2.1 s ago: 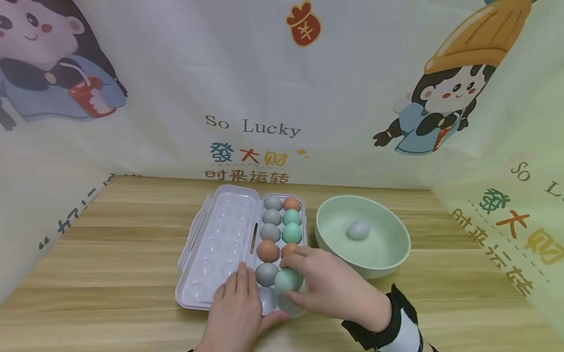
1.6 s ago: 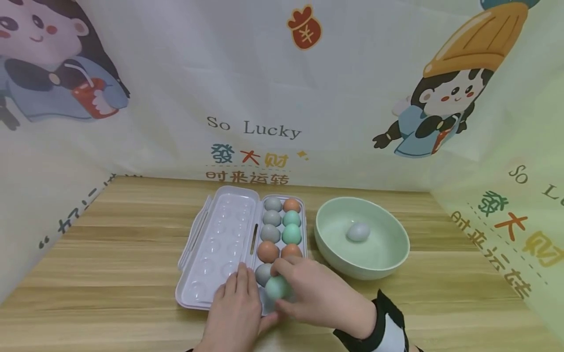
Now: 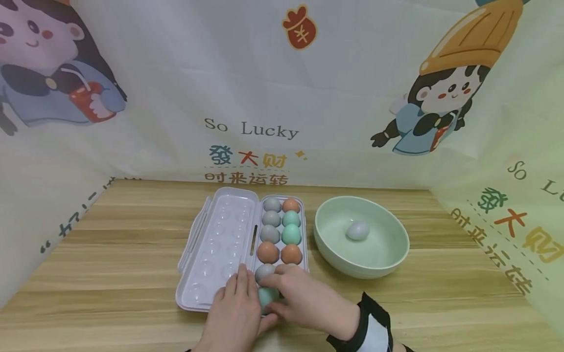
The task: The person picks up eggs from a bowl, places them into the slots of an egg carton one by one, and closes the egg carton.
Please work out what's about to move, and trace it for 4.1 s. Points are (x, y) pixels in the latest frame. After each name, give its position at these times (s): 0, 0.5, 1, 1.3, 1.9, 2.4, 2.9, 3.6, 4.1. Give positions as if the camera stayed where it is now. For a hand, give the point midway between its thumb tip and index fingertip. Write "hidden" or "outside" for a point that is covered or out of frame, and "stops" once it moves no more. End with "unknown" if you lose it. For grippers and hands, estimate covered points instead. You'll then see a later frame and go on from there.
right hand: (259, 289) (260, 289) (263, 283) (265, 280) (276, 272) (341, 221) (349, 220) (344, 231) (342, 233)

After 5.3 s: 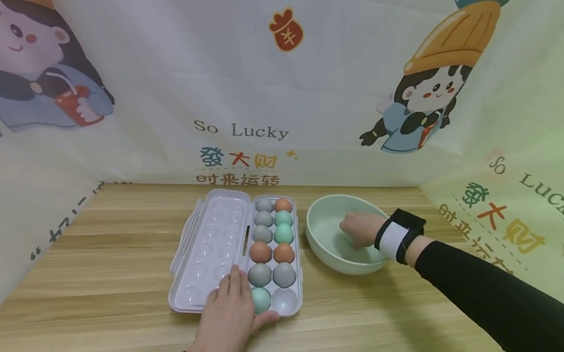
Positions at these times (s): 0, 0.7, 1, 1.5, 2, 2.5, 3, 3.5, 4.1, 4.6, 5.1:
gray egg: hidden (349, 232) (347, 217) (327, 211) (306, 242) (293, 281) (288, 292) (286, 294) stops
right hand: (342, 235) (337, 233) (331, 220) (311, 213) (291, 243) (282, 278) (286, 288) (284, 293) stops

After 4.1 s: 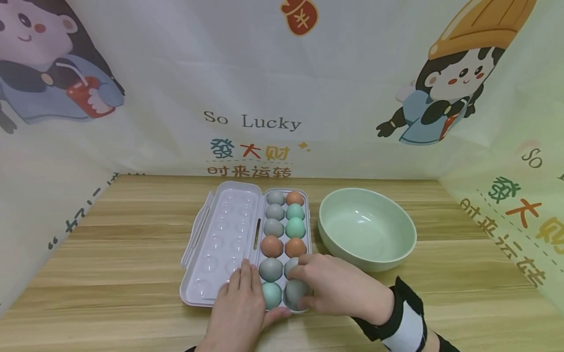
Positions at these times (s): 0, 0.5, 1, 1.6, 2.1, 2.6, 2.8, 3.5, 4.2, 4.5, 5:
gray egg: (297, 292) (297, 292) (296, 293) (284, 294) stops
white plastic egg carton with hinged lid: (255, 245) (255, 245) (255, 245) (254, 246) (250, 245) (248, 244) (246, 243) (246, 242) (249, 240) (256, 240) (265, 239)
left hand: (265, 279) (265, 279) (266, 280) (264, 280) (261, 280) (210, 218) (190, 206) (198, 213) (202, 201) (211, 202) (237, 216)
right hand: (295, 289) (292, 290) (292, 289) (294, 265) (299, 269) (295, 269) (295, 269) (292, 267) stops

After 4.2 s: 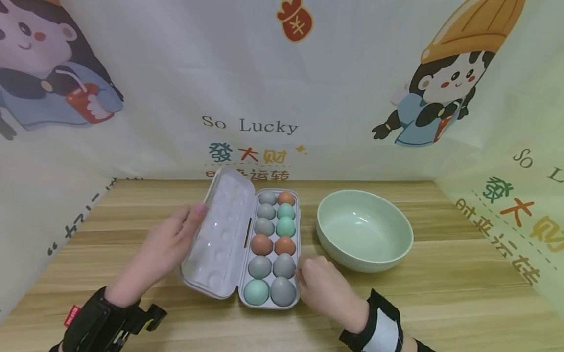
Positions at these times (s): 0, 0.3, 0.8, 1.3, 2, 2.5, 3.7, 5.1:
white plastic egg carton with hinged lid: (248, 242) (254, 242) (264, 241) (268, 238) (272, 242) stops
left hand: (201, 204) (210, 205) (236, 218) (258, 249) (269, 268) (270, 273) (270, 276) unknown
right hand: (292, 268) (292, 267) (292, 266) (293, 265) (287, 253) (280, 258) (279, 263) (277, 269)

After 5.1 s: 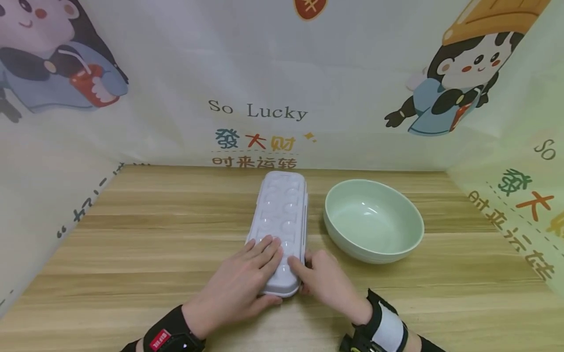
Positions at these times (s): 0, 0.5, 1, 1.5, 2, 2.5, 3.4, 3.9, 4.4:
white plastic egg carton with hinged lid: (279, 232) (278, 231) (277, 232) (273, 236) (266, 239) stops
right hand: (284, 259) (283, 256) (283, 257) (281, 264) (285, 219) (280, 205) (286, 201) (283, 202) (281, 203)

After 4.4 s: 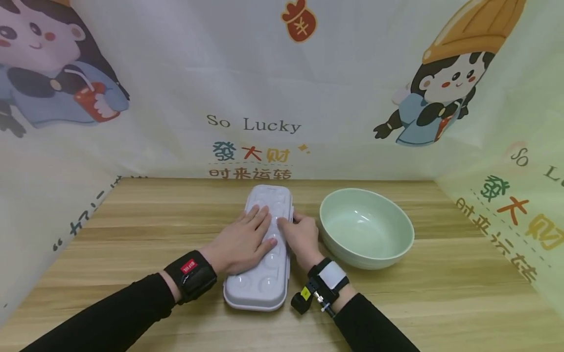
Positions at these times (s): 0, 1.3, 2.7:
right hand: (277, 212) (283, 222) unknown

